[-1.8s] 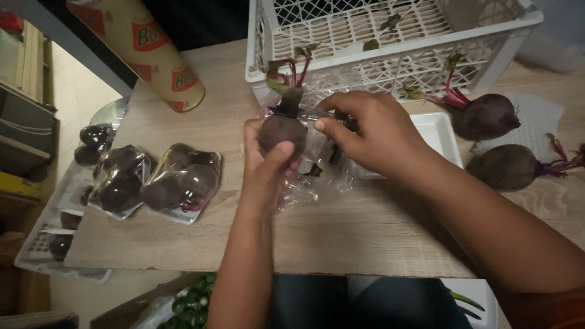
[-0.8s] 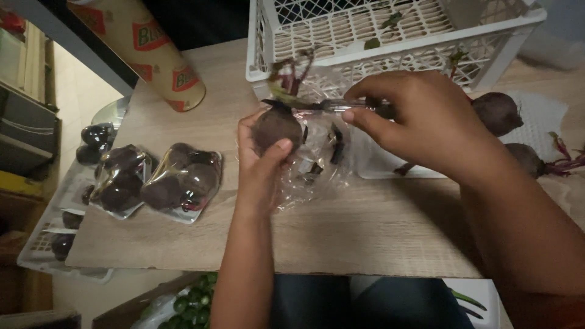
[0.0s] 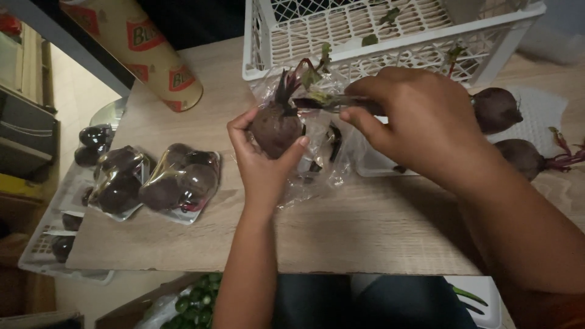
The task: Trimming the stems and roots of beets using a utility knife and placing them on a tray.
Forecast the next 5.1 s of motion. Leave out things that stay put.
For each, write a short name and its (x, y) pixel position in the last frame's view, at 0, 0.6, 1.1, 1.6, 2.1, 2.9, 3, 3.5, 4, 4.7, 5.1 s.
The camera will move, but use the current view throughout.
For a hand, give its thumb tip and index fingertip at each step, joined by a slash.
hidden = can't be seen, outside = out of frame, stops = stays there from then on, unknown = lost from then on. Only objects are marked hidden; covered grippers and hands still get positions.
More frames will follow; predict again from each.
utility knife: (340, 103) (337, 106) (332, 89) (333, 84) (335, 79) (337, 94) (337, 93) (333, 105) (334, 104) (323, 112) (321, 116)
left hand: (304, 140)/(257, 112) (282, 137)/(255, 107) (248, 128)/(266, 115) (235, 121)/(280, 117) (236, 120)/(286, 122) (236, 119)/(285, 119) (236, 119)/(285, 118) (240, 119)/(288, 115) (246, 120)/(289, 123) (245, 121)/(281, 120) (243, 124)/(276, 116)
right hand: (345, 113)/(352, 92) (344, 117)/(347, 94) (340, 100)/(336, 83) (347, 84)/(340, 87) (351, 80)/(354, 100) (350, 85)/(358, 123) (348, 85)/(358, 122) (339, 98)/(349, 127) (342, 104)/(348, 118) (331, 108)/(332, 127) (327, 109)/(326, 129)

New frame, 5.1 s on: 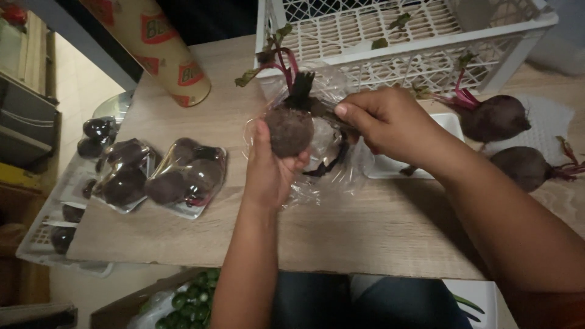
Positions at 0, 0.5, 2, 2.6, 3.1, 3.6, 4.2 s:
utility knife: (333, 115) (333, 106) (362, 101) (353, 111) (331, 126) (335, 105) (348, 89)
left hand: (255, 120)/(287, 114) (269, 121)/(278, 108) (277, 125)/(264, 107) (290, 126)/(272, 106) (264, 120)/(287, 115) (280, 128)/(289, 115) (289, 131)/(276, 108)
right hand: (340, 108)/(338, 128) (344, 105)/(337, 119) (370, 112)/(382, 94) (358, 118)/(373, 110) (334, 139)/(334, 126) (347, 113)/(347, 106) (362, 90)/(360, 100)

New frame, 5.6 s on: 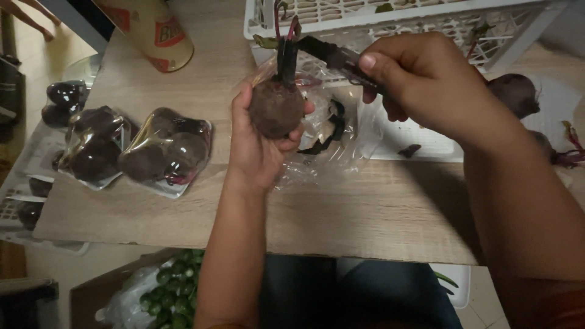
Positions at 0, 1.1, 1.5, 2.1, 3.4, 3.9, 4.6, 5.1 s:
beet with leafy stems: (277, 108) (283, 107) (281, 96) (282, 95) (288, 96) (289, 97) (285, 97) (284, 95)
utility knife: (349, 63) (341, 89) (345, 80) (362, 73) (365, 75) (363, 78) (365, 73) (357, 62)
left hand: (247, 84)/(293, 89) (257, 83)/(289, 87) (271, 94)/(266, 71) (285, 101)/(262, 74) (277, 95)/(267, 72) (273, 93)/(271, 75) (299, 114)/(266, 71) (259, 88)/(286, 81)
right hand: (364, 58)/(366, 92) (349, 92)/(351, 97) (353, 86)/(356, 85) (366, 87)/(377, 58) (370, 88)/(384, 61) (367, 91)/(379, 66) (368, 87)/(381, 61) (366, 76)/(372, 60)

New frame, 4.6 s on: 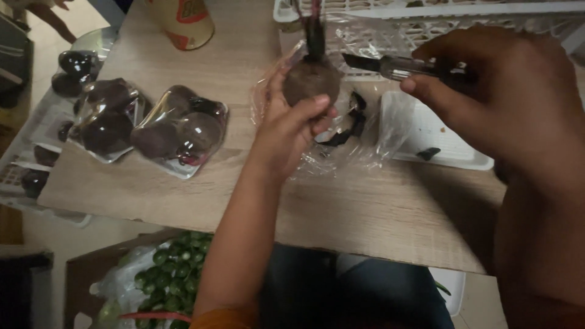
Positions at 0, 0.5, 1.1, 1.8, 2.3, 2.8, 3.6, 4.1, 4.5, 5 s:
utility knife: (402, 68) (398, 55) (398, 43) (420, 42) (410, 55) (394, 66) (369, 80) (370, 74) (363, 81) (382, 82)
left hand: (326, 104)/(294, 57) (289, 73)/(314, 68) (303, 82)/(314, 80) (349, 103)/(293, 61) (348, 102)/(294, 59) (346, 100)/(286, 56) (356, 109)/(300, 64) (350, 106)/(305, 61) (347, 110)/(303, 65) (346, 104)/(303, 63)
right hand: (404, 82)/(420, 56) (406, 70)/(413, 53) (415, 41)/(411, 68) (440, 40)/(436, 66) (427, 57)/(427, 75) (407, 68)/(403, 71) (386, 80)/(380, 102) (385, 74)/(374, 91) (375, 90)/(371, 85) (388, 96)/(391, 81)

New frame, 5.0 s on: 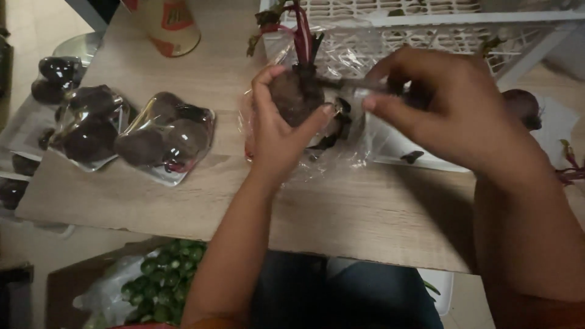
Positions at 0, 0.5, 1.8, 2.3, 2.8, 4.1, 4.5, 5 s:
utility knife: (362, 88) (347, 86) (342, 86) (339, 85) (364, 79) (372, 63) (380, 70) (381, 68)
left hand: (328, 109)/(286, 69) (325, 106)/(282, 67) (323, 110)/(284, 67) (323, 110)/(286, 69) (317, 106)/(277, 67) (272, 87)/(289, 83) (271, 82)/(289, 85) (265, 80)/(296, 83)
right hand: (368, 101)/(371, 86) (351, 95)/(358, 90) (354, 94)/(355, 93) (344, 94)/(352, 87) (369, 94)/(378, 76) (389, 65)/(386, 92) (389, 78)/(383, 72) (398, 67)/(390, 94)

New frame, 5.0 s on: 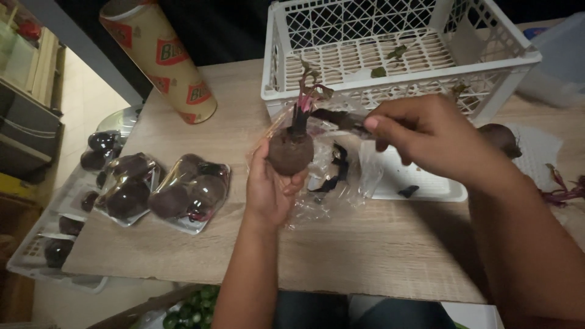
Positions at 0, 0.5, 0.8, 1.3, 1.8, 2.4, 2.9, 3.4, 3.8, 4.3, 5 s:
beet with leafy stems: (290, 152) (290, 152) (292, 152) (296, 153) (293, 151) (285, 150) (277, 147) (284, 153) (290, 153) (276, 148) (285, 150)
utility knife: (356, 123) (347, 134) (343, 134) (337, 141) (336, 134) (330, 141) (329, 140) (329, 139) (331, 137) (349, 136) (348, 117)
left hand: (268, 140)/(294, 139) (268, 140)/(288, 137) (271, 139)/(296, 139) (274, 141)/(290, 142) (269, 139)/(287, 137) (262, 140)/(283, 134) (271, 143)/(266, 127) (268, 146)/(275, 134) (277, 145)/(281, 131) (267, 139)/(263, 126) (260, 141)/(290, 135)
right hand: (369, 122)/(368, 142) (358, 132)/(360, 151) (355, 136)/(353, 143) (347, 137)/(349, 158) (350, 139)/(345, 139) (328, 149)/(325, 137) (327, 149)/(323, 135) (326, 148)/(323, 132) (328, 148)/(325, 132) (350, 147)/(346, 133) (361, 119)/(356, 127)

